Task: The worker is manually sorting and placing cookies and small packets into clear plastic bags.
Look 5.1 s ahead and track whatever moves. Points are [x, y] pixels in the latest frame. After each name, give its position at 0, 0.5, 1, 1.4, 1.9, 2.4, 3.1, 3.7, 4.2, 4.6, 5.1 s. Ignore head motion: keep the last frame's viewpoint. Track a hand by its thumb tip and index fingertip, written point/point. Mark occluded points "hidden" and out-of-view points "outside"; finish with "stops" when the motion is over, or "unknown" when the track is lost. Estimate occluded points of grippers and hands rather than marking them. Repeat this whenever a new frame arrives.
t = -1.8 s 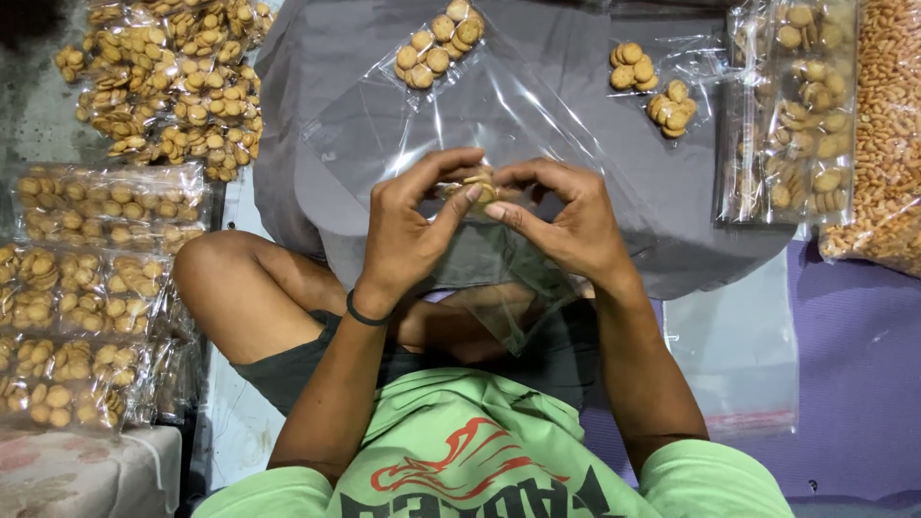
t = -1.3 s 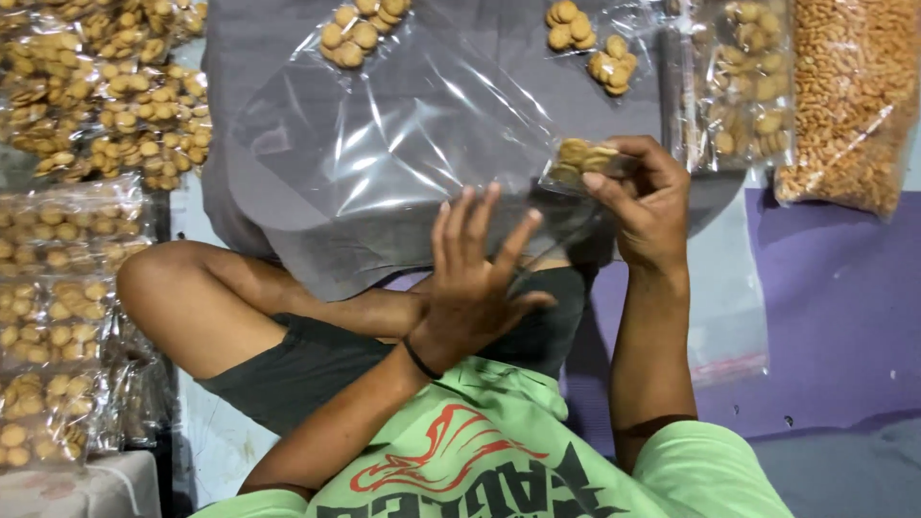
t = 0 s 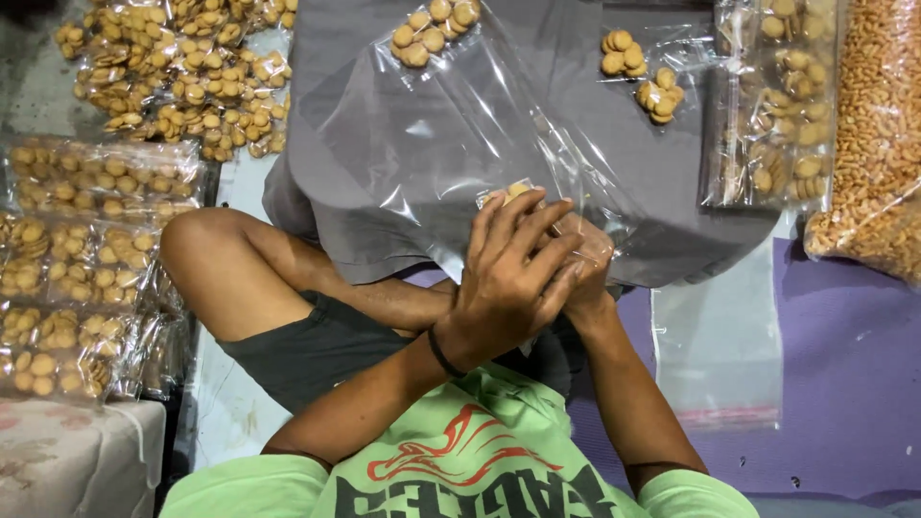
large clear plastic bag: [468, 151] [447, 157] [429, 169] [432, 159] [435, 158] [421, 159] [440, 148] [439, 143] [463, 138] [459, 137] [432, 99]
small clear packet of round cookies: [507, 197] [458, 161] [394, 136] [362, 109] [349, 75] [346, 60] [362, 60] stops
small clear packet of round cookies: [623, 53] [623, 53] [623, 53] [623, 53] [623, 53] [623, 53] [623, 53] [623, 53] [623, 53] [623, 53] [605, 47]
left hand: [585, 261]/[582, 237] [508, 316]/[487, 286] [475, 289]/[479, 293] [470, 293]/[473, 306] [470, 299]/[464, 309] [474, 306]/[470, 310] [394, 147]/[351, 73] [394, 150]/[347, 78] [395, 153]/[349, 73] [393, 156]/[348, 78] [395, 155]/[341, 70]
right hand: [523, 233]/[529, 223] [485, 190]/[463, 171] [427, 177]/[400, 143] [392, 173]/[374, 122] [371, 147]/[368, 87] [365, 133]/[364, 74] [389, 139]/[378, 78] [464, 228]/[452, 164] [673, 133]/[687, 105] [663, 56]/[660, 3] [656, 25]/outside

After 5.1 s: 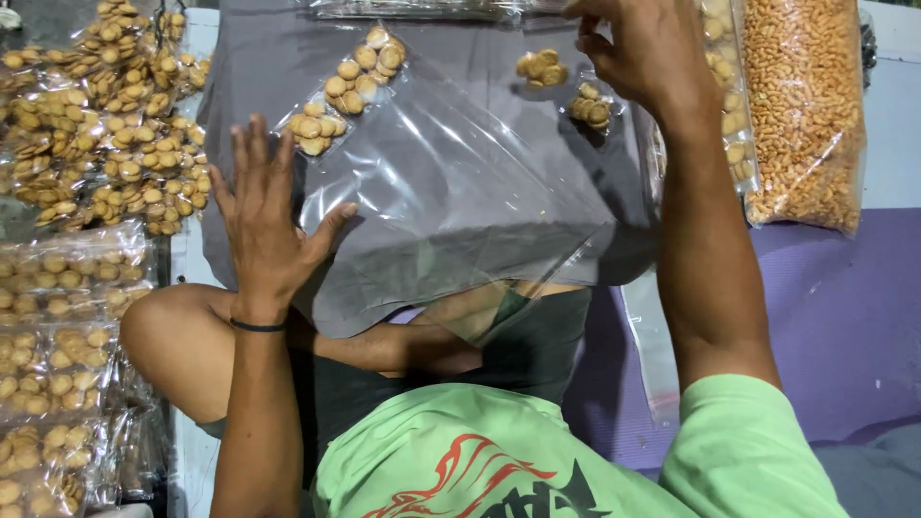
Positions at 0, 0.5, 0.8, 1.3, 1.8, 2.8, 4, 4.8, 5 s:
small clear packet of round cookies: [543, 68] [455, 188] [430, 181] [409, 187] [398, 188] [414, 192] [402, 171] [416, 183] [412, 195]
left hand: [357, 204]/[287, 130] [456, 214]/[447, 150] [429, 199]/[414, 154] [419, 186]/[405, 159] [389, 169]/[374, 158] [388, 175]/[398, 174] [398, 189]/[393, 187] [397, 188]/[369, 147] [401, 191]/[382, 155]
right hand: [587, 41]/[572, 10] [435, 148]/[411, 111] [471, 133]/[489, 61] [429, 189]/[424, 153] [424, 210]/[428, 203] [434, 166]/[437, 165] [418, 197]/[421, 186] [421, 202]/[435, 153] [422, 200]/[420, 169]

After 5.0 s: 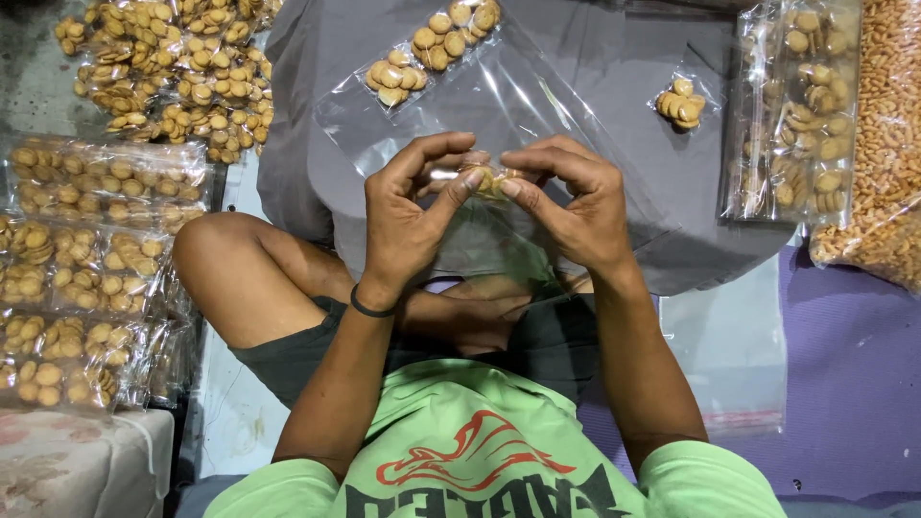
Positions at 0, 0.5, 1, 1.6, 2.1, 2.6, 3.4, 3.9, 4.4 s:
large clear plastic bag: [475, 137] [475, 137] [475, 137] [488, 154] [493, 153] [477, 168] [463, 166] [437, 164] [434, 163]
small clear packet of round cookies: [488, 181] [564, 170] [670, 282] [619, 274] [599, 265] [548, 248] [398, 144] [325, 131] [291, 113]
left hand: [483, 176]/[471, 135] [523, 203]/[498, 154] [608, 295]/[598, 240] [580, 283]/[577, 245] [567, 273]/[566, 271] [566, 269]/[568, 260] [557, 266]/[549, 276] [543, 265]/[539, 272] [536, 271]/[536, 269]
right hand: [498, 189]/[503, 156] [570, 183]/[575, 166] [673, 281]/[677, 281] [616, 274]/[618, 270] [599, 272]/[605, 266] [551, 265]/[553, 270] [442, 173]/[417, 150] [394, 148]/[358, 136] [363, 150]/[343, 128]

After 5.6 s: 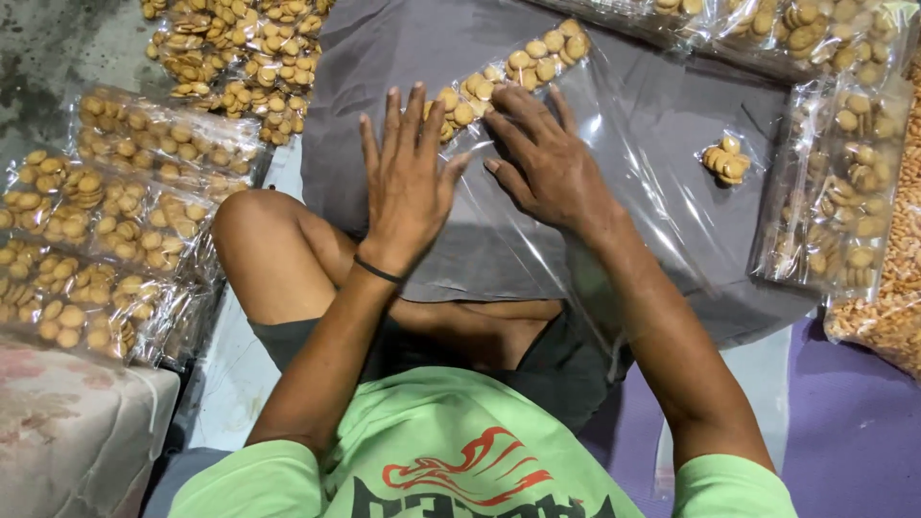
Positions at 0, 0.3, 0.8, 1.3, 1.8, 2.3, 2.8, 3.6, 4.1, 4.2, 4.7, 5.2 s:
large clear plastic bag: [554, 194] [547, 194] [540, 198] [556, 213] [549, 210] [571, 198] stops
small clear packet of round cookies: [727, 160] [727, 160] [727, 160] [727, 160] [735, 169] [709, 196] [612, 245] [577, 253] [579, 250] [575, 250] [584, 232] [661, 243]
left hand: [466, 156]/[439, 99] [455, 158]/[440, 108] [455, 162]/[451, 115] [471, 177]/[451, 113] [480, 202]/[462, 129] [581, 232]/[579, 183] [623, 252]/[630, 224] [601, 221]/[609, 226] [586, 225]/[601, 221] [582, 226]/[603, 218] [593, 240]/[589, 216] [623, 268]/[620, 226]
right hand: [490, 161]/[488, 110] [498, 160]/[499, 102] [510, 152]/[525, 95] [661, 405]/[650, 349] [729, 174]/[780, 149] [700, 212]/[728, 184] [690, 280]/[749, 226] [618, 243]/[616, 235] [616, 245]/[617, 232] [617, 248]/[618, 236] [646, 254]/[620, 216] [674, 266]/[680, 251]

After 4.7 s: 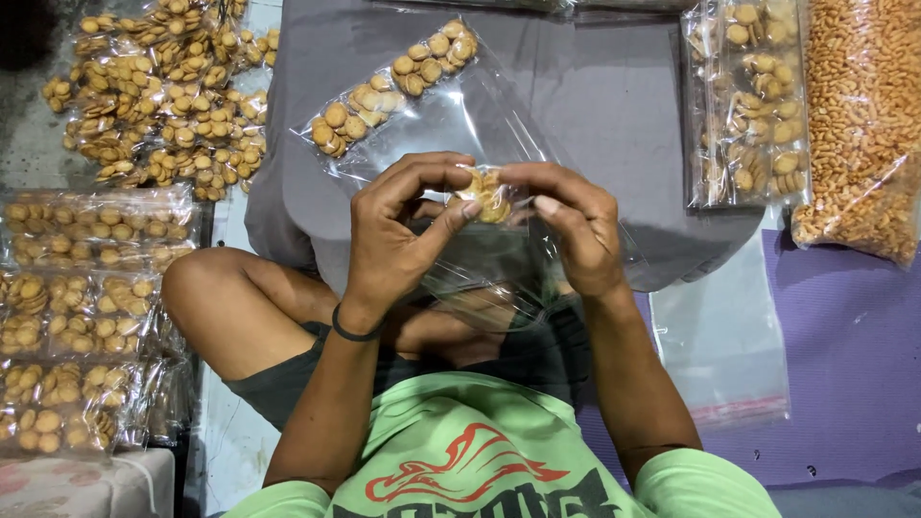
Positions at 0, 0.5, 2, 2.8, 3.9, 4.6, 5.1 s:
large clear plastic bag: [453, 161] [453, 161] [473, 171] [465, 171] [460, 173] [475, 172] [476, 164]
small clear packet of round cookies: [485, 196] [574, 185] [557, 253] [495, 155] [475, 68] [464, 56] [469, 47]
left hand: [478, 201]/[470, 179] [522, 219]/[504, 180] [555, 270]/[551, 270] [515, 309]/[488, 297] [477, 296]/[475, 305] [490, 297]/[486, 303] [460, 129]/[437, 55]
right hand: [536, 200]/[510, 170] [580, 204]/[584, 188] [559, 271]/[561, 263] [502, 193]/[490, 162] [447, 151]/[465, 95] [446, 141]/[454, 88] [454, 140]/[461, 81]

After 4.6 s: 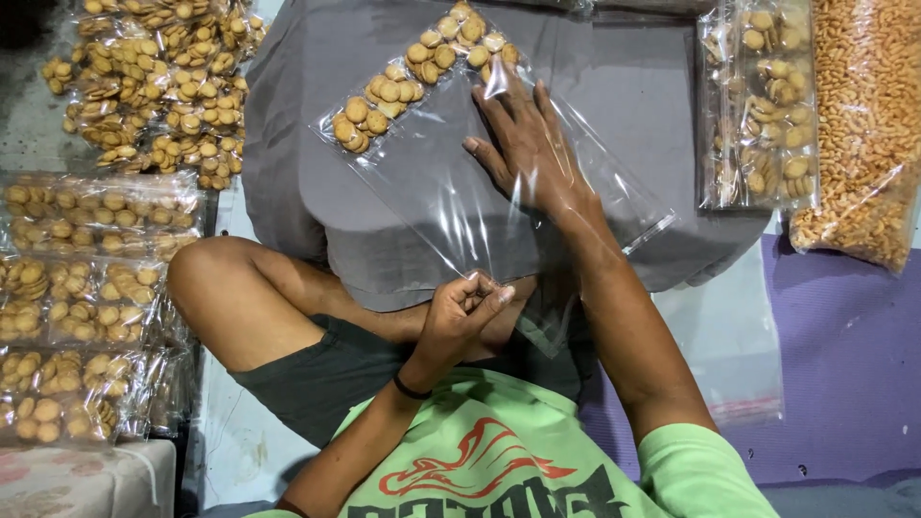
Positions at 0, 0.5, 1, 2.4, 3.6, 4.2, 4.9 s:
large clear plastic bag: [497, 173] [500, 165] [493, 155] [476, 121] stops
small clear packet of round cookies: [492, 55] [499, 45] [498, 43] [472, 31] stops
left hand: [508, 299]/[502, 306] [489, 129]/[468, 53] [491, 127]/[477, 46] [235, 108]/[213, 84] [390, 147]/[392, 153] [363, 128]/[375, 130] [394, 148]/[394, 154]
right hand: [468, 140]/[477, 86] [477, 140]/[486, 80] [483, 147]/[486, 89] [526, 185]/[520, 140] [249, 24]/[258, 24] [247, 19]/[250, 20] [250, 16]/[259, 4]

